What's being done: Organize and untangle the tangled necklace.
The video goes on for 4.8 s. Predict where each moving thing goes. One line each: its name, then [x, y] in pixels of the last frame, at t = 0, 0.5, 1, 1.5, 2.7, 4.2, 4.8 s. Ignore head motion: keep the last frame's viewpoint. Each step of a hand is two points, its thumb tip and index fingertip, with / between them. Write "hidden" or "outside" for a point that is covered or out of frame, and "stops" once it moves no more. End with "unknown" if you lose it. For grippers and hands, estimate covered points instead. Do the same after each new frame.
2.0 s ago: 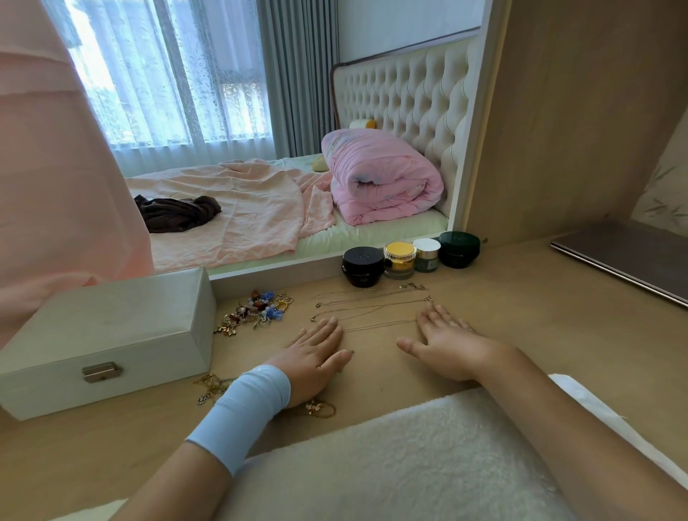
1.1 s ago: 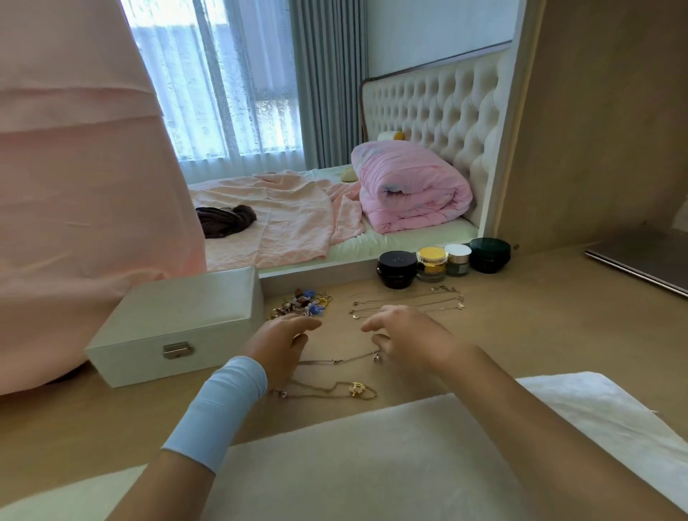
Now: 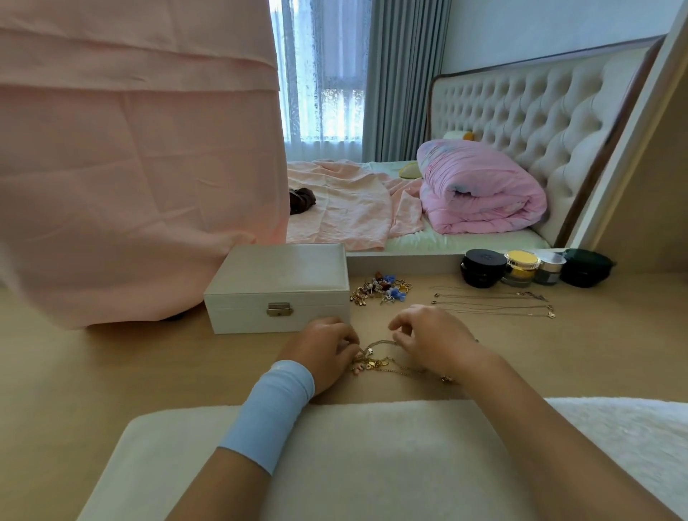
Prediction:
thin silver necklace with ball pendant: [383, 343] [386, 322] [387, 298] [401, 325] [380, 329] [379, 333] [374, 326]
left hand: [359, 343]/[358, 343] [384, 336]/[381, 336] [366, 306]/[376, 314] [359, 349]/[375, 342] [363, 339]/[369, 340] [373, 322]/[375, 316] [365, 322]/[370, 319]
right hand: [391, 329]/[385, 327] [393, 309]/[389, 314] [399, 292]/[398, 296] [421, 303]/[422, 309] [380, 322]/[383, 329] [371, 343]/[370, 335] [369, 331]/[371, 333]

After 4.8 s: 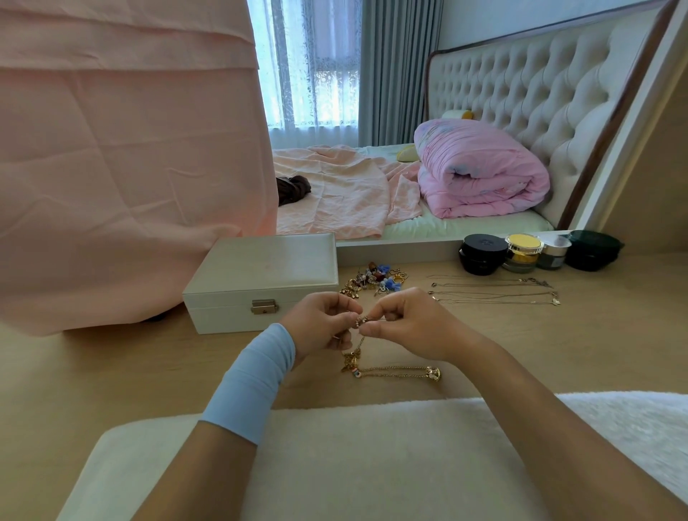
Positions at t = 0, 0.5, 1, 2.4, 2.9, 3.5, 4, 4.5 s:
white jewelry box: [262, 281] [262, 281] [257, 279] [275, 252] stops
thin silver necklace with ball pendant: [362, 323] [384, 353] [384, 353] [384, 353] [384, 353] [384, 353] [384, 353] [374, 357]
left hand: [355, 317]/[360, 314] [287, 298]/[281, 306] [274, 301]/[250, 316] [292, 251]/[281, 224] [307, 291]/[295, 260] [336, 269]/[341, 258] [366, 349]/[371, 350] [368, 349]/[372, 344]
right hand: [358, 328]/[362, 330] [342, 313]/[336, 315] [297, 294]/[293, 263] [308, 241]/[302, 208] [323, 252]/[315, 214] [356, 267]/[343, 269] [386, 350]/[382, 351] [374, 352]/[365, 349]

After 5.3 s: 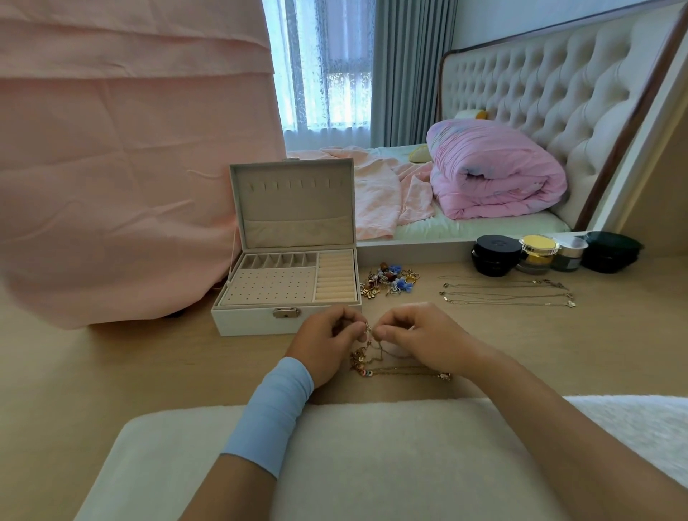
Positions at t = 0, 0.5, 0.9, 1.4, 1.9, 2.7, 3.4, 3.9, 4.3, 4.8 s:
tangled gold charm necklaces: [376, 363] [377, 366] [378, 367] [379, 367] [389, 368] [395, 371] [387, 365] [382, 364] [369, 367] [391, 369]
thin silver necklace with ball pendant: [374, 339] [375, 336] [373, 335] [376, 339] [394, 346] [398, 339] [397, 333] [411, 352] [417, 341] [446, 337]
left hand: [361, 325]/[367, 326] [360, 311]/[366, 326] [360, 311]/[366, 327] [361, 312]/[365, 331] [368, 336]/[367, 337] [395, 348]/[394, 350] [369, 337]/[381, 342] [360, 330]/[368, 339] [346, 341]/[348, 351] [418, 339]/[425, 345]
right hand: [375, 329]/[372, 335] [384, 308]/[388, 334] [376, 320]/[378, 338] [378, 315]/[373, 321] [379, 302]/[377, 309] [380, 282]/[376, 287] [380, 303]/[381, 312] [386, 287]/[387, 298] [392, 275]/[392, 282] [389, 267]/[393, 274]

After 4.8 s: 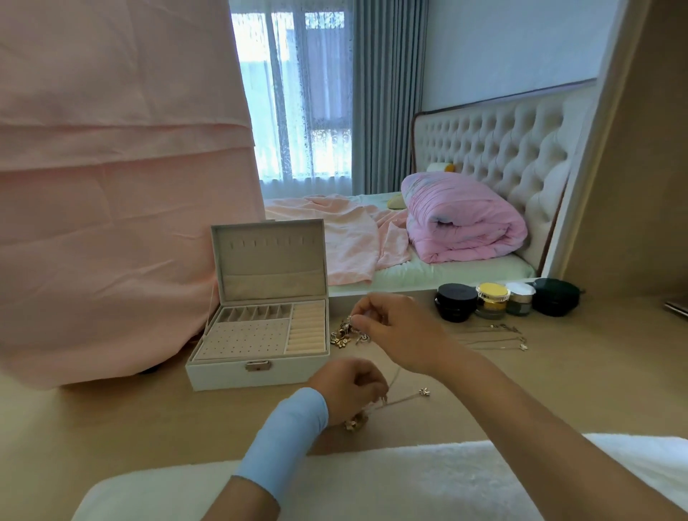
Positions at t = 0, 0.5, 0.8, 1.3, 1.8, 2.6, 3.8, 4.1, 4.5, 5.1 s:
thin silver necklace with ball pendant: [392, 385] [410, 350] [405, 352] [364, 363] [396, 352] [389, 358] [392, 378] [388, 381] [390, 378] [393, 389]
left hand: [382, 384]/[388, 391] [419, 345]/[404, 313] [418, 339]/[422, 354] [382, 322]/[390, 331] [391, 347]/[397, 356] [366, 338]/[366, 346] [383, 370]/[387, 370] [385, 359]/[386, 366] [371, 353]/[373, 361] [371, 349]/[380, 347]
right hand: [351, 318]/[354, 325] [351, 264]/[354, 270] [360, 247]/[361, 253] [402, 283]/[406, 289] [409, 360]/[405, 363] [433, 367]/[431, 369] [400, 374]/[400, 379] [403, 360]/[402, 369] [410, 360]/[410, 384] [418, 369]/[405, 364]

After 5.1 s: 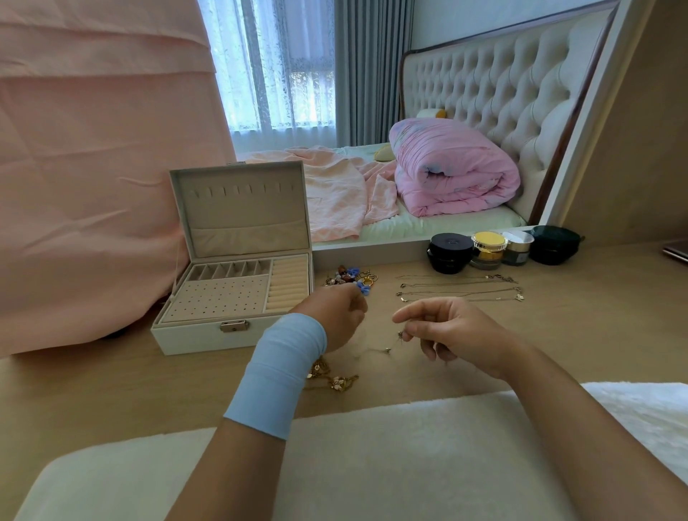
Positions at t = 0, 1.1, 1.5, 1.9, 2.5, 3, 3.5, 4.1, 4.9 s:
thin silver necklace with ball pendant: [382, 348] [391, 330] [393, 345] [391, 343] [378, 315] [377, 308] [396, 347] [385, 338] [385, 341]
left hand: [357, 308]/[367, 305] [376, 313]/[378, 320] [378, 316]/[384, 324] [368, 307]/[380, 321] [373, 308]/[380, 308] [369, 300]/[373, 307] [368, 303]/[372, 319] [373, 306]/[376, 323] [386, 311]/[387, 314]
right hand: [409, 326]/[395, 322] [410, 332]/[404, 333] [414, 290]/[404, 309] [409, 293]/[402, 314] [375, 342]/[375, 290] [419, 272]/[398, 269] [428, 312]/[413, 306] [391, 311]/[381, 316] [390, 311]/[389, 317]

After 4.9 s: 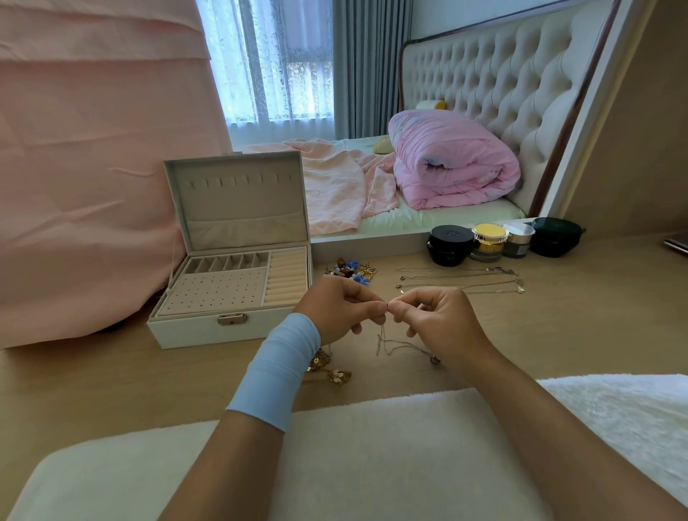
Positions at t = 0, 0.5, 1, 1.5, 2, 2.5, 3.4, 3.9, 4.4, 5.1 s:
left hand: [385, 303]/[387, 307] [382, 308]/[389, 303] [383, 290]/[389, 285] [392, 299]/[396, 296] [387, 295]/[391, 296] [387, 301]/[393, 301] [386, 295]/[393, 300] [390, 318]/[398, 319] [376, 322]/[392, 330] [369, 315]/[375, 326]
right hand: [390, 303]/[388, 309] [400, 293]/[392, 303] [394, 295]/[384, 300] [396, 304]/[385, 309] [393, 295]/[385, 306] [397, 301]/[392, 308] [393, 304]/[395, 311] [402, 308]/[399, 320] [425, 268]/[418, 289] [397, 323]/[395, 319]

